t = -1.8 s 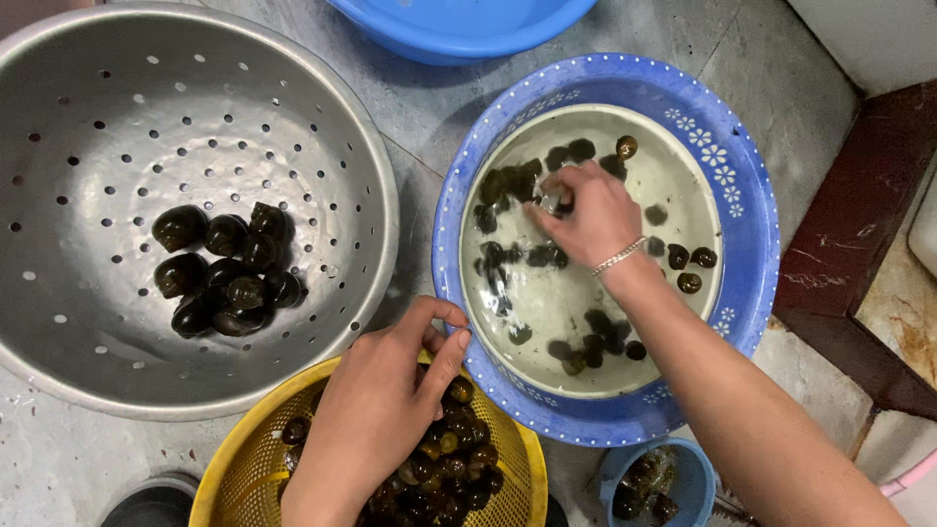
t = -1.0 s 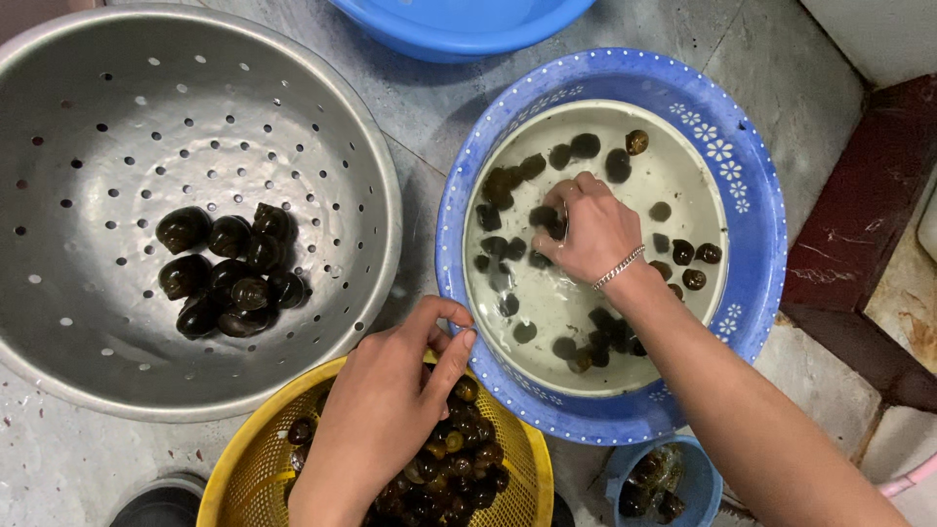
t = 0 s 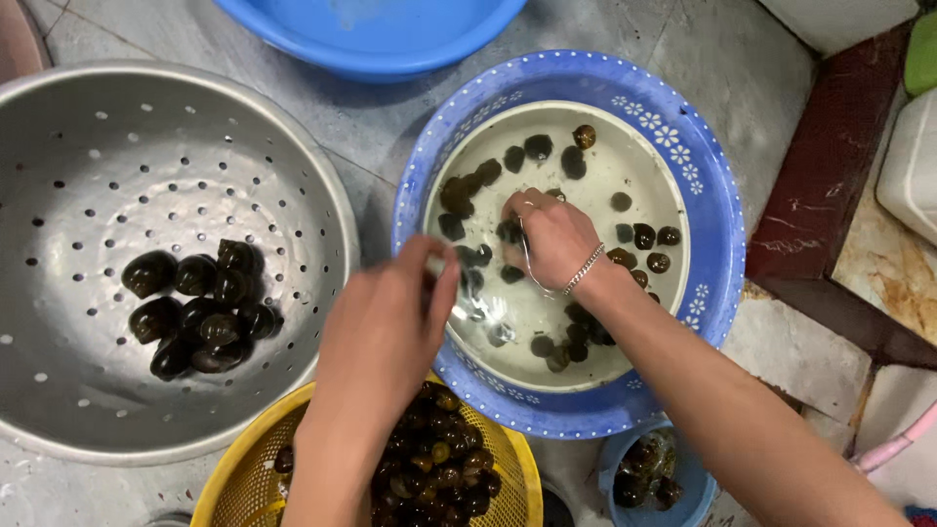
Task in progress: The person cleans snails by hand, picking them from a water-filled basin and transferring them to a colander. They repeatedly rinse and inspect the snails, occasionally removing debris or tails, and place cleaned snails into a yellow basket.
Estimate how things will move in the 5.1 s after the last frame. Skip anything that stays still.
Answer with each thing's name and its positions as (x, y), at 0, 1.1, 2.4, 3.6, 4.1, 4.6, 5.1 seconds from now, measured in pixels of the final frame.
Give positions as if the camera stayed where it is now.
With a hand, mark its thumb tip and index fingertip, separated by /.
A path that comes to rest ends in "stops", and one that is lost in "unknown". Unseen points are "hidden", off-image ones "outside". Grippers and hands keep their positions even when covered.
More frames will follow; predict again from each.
handful of dark snails: (511, 230) (529, 228) (702, 242) hidden hidden hidden hidden
round brown snail: hidden hidden hidden (468, 195) (469, 200) (502, 195) (470, 213)
left hand: (454, 270)/(448, 263) (494, 160)/(501, 167) (555, 228)/(556, 194) (382, 443)/(392, 412) (407, 406)/(406, 419) (410, 404)/(404, 416) (417, 400)/(413, 403)
right hand: (508, 248)/(510, 217) (517, 249)/(533, 218) (716, 216)/(679, 205) (418, 495)/(402, 390) (507, 224)/(465, 183) (501, 219)/(510, 186) (474, 234)/(461, 199)

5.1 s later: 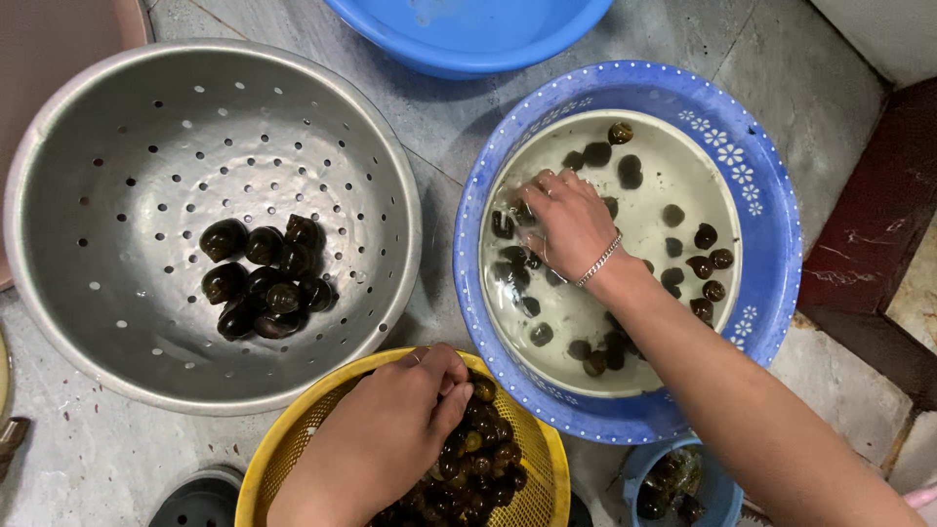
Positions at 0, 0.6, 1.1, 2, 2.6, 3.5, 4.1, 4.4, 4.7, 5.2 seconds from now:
round brown snail: (524, 212) (559, 225) (583, 265) hidden hidden hidden hidden hidden hidden hidden
glossy brown snail: hidden hidden hidden hidden hidden (640, 180) (637, 243) (615, 283) (613, 291) (618, 293)
left hand: (466, 385)/(459, 388) (473, 386)/(461, 383) (492, 386)/(480, 385) (464, 365)/(453, 363) (469, 366)/(462, 359) (477, 359)/(465, 358) (590, 322)/(589, 324) (626, 292)/(608, 266) (632, 306)/(607, 272) (629, 306)/(609, 293)
right hand: (522, 234)/(514, 198) (552, 243)/(548, 217) (587, 278)/(576, 243) (491, 474)/(467, 464) (652, 270)/(643, 259) (629, 192)/(648, 184) (631, 273)/(649, 226) (607, 313)/(627, 271) (598, 322)/(629, 278) (607, 314)/(634, 283)

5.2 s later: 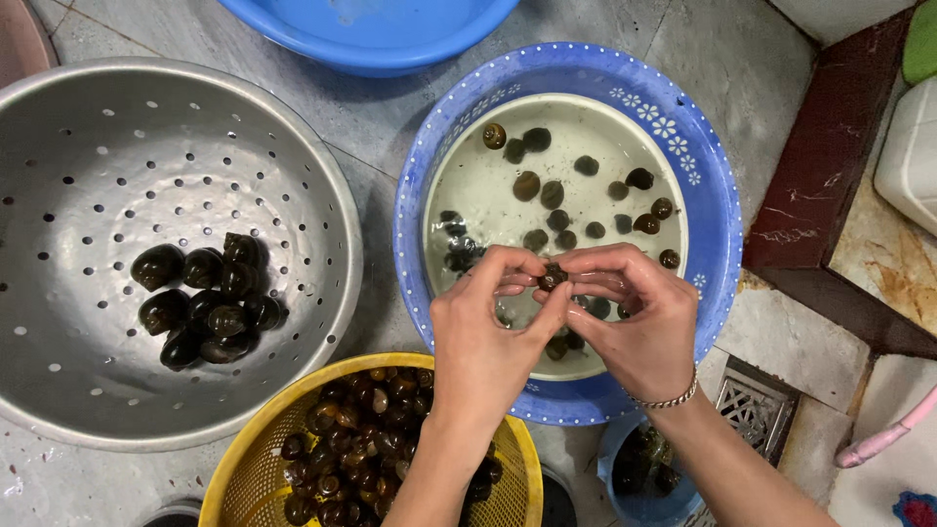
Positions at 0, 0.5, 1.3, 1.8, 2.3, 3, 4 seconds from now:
glossy brown snail: (552, 277) (523, 273) (513, 261) (490, 286) (497, 292) stops
dark olive snail: hidden hidden (586, 174) (563, 254) (556, 266) (555, 270) (555, 275)
left hand: (563, 288)/(540, 278) (536, 283)/(527, 256) (520, 267)/(516, 243) (523, 274)/(530, 255) (549, 274)/(538, 262) (549, 281)/(535, 265) (550, 286)/(539, 269)
right hand: (546, 299)/(568, 265) (604, 217)/(603, 185) (586, 185)/(595, 153) (572, 279)/(568, 233) (565, 296)/(567, 253) (562, 299)/(566, 261) (561, 304)/(565, 266)

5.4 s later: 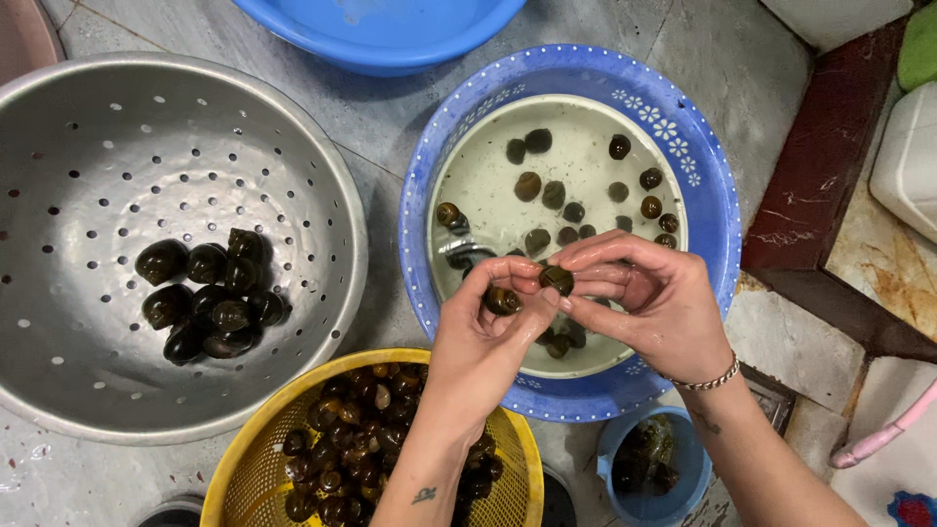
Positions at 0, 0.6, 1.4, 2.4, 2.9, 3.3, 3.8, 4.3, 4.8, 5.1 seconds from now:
glossy brown snail: (501, 300) (501, 301) (500, 301) (502, 303) (484, 313) hidden hidden hidden hidden hidden
dark olive snail: (555, 280) (557, 280) (557, 281) (560, 280) (549, 290) (488, 391) hidden hidden hidden hidden
dark green-black snail: hidden hidden hidden hidden hidden hidden (486, 258) (486, 258) (484, 252) (509, 253)
left hand: (554, 297)/(537, 276) (547, 297)/(540, 273) (548, 291)/(540, 275) (544, 294)/(542, 275) (504, 324)/(507, 298) (464, 422)/(437, 410) (438, 417)/(420, 436) (424, 396)/(413, 428) (429, 382)/(415, 412) (476, 336)/(481, 348)
right hand: (561, 309)/(567, 274) (563, 308)/(565, 272) (561, 310)/(567, 271) (566, 308)/(569, 271) (557, 316)/(554, 276) (496, 404)/(481, 366) (474, 419)/(473, 416) (472, 267)/(473, 237) (484, 268)/(467, 241) (514, 280)/(510, 238)

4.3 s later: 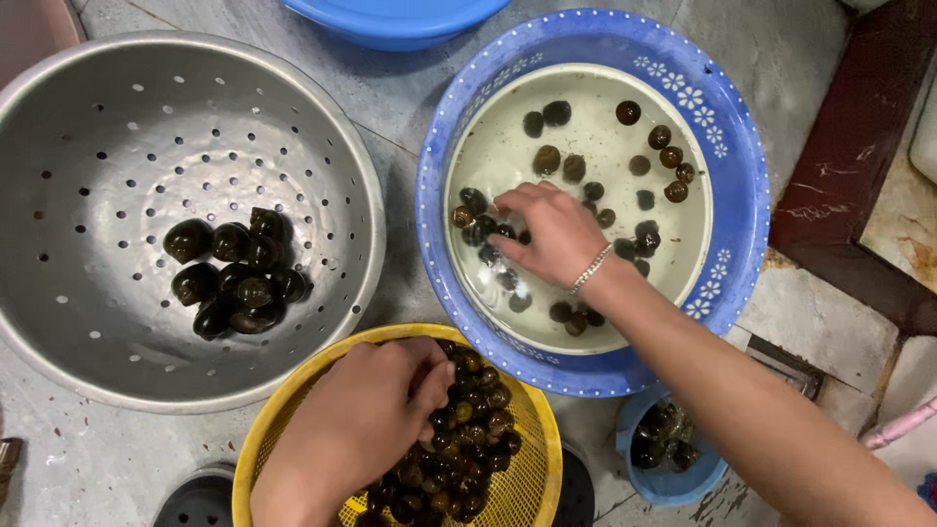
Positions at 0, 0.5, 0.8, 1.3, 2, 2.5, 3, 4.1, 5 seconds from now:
dark green-black snail: (504, 233) (503, 228) (529, 227) (639, 279) (665, 296) (663, 294) (659, 294) hidden hidden
golden-brown snail: (463, 217) (463, 217) (463, 217) (463, 217) (463, 217) (463, 217) (463, 217) (463, 217) (605, 284)
left hand: (445, 368)/(435, 399) (450, 354)/(437, 384) (497, 307)/(502, 321) (634, 297)/(615, 272) (659, 310)/(638, 281) (658, 314)/(638, 283) (654, 309)/(636, 281) (409, 247)/(431, 251) (605, 308)/(584, 277)
right hand: (491, 243)/(491, 213) (503, 245)/(486, 218) (534, 255)/(529, 213) (625, 306)/(636, 264) (641, 321)/(662, 278) (641, 319)/(664, 278) (639, 318)/(660, 278) (520, 331)/(508, 326) (590, 311)/(606, 265)

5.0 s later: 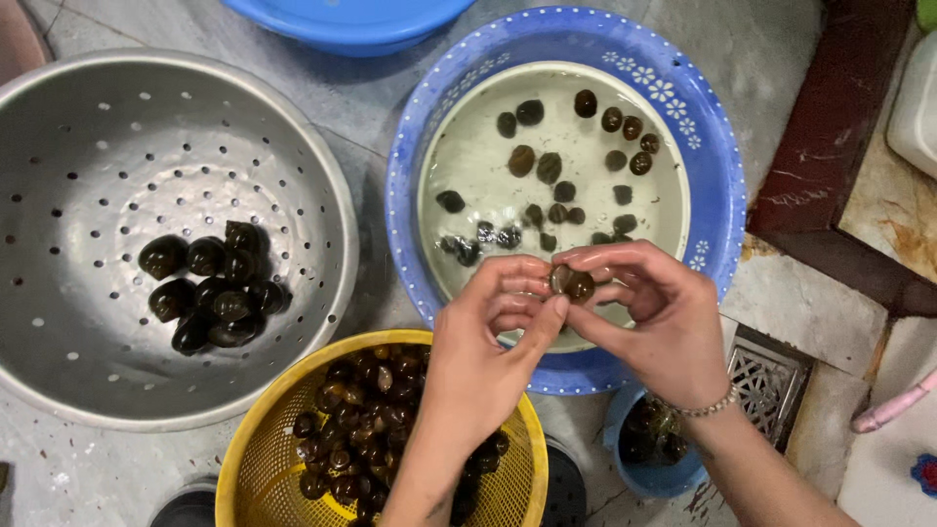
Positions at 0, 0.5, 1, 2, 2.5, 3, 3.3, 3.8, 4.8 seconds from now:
golden-brown snail: (574, 284) (742, 337) (818, 394) hidden hidden hidden hidden hidden hidden
small dark snail: hidden hidden hidden (610, 298) (611, 300) (670, 315) (703, 343) (710, 357) (707, 357)
left hand: (570, 309)/(550, 279) (697, 332)/(693, 316) (755, 377)/(763, 368) (690, 510)/(659, 500) (673, 513)/(626, 500) (649, 356)/(636, 366) (697, 357)/(686, 329) (725, 368)/(709, 343) (716, 362)/(712, 339)
right hand: (560, 312)/(573, 265) (698, 367)/(724, 314) (762, 416)/(783, 371) (706, 458)/(698, 427) (600, 311)/(626, 285) (665, 343)/(679, 301) (691, 370)/(714, 332) (701, 376)/(737, 359) (700, 373)/(731, 358)

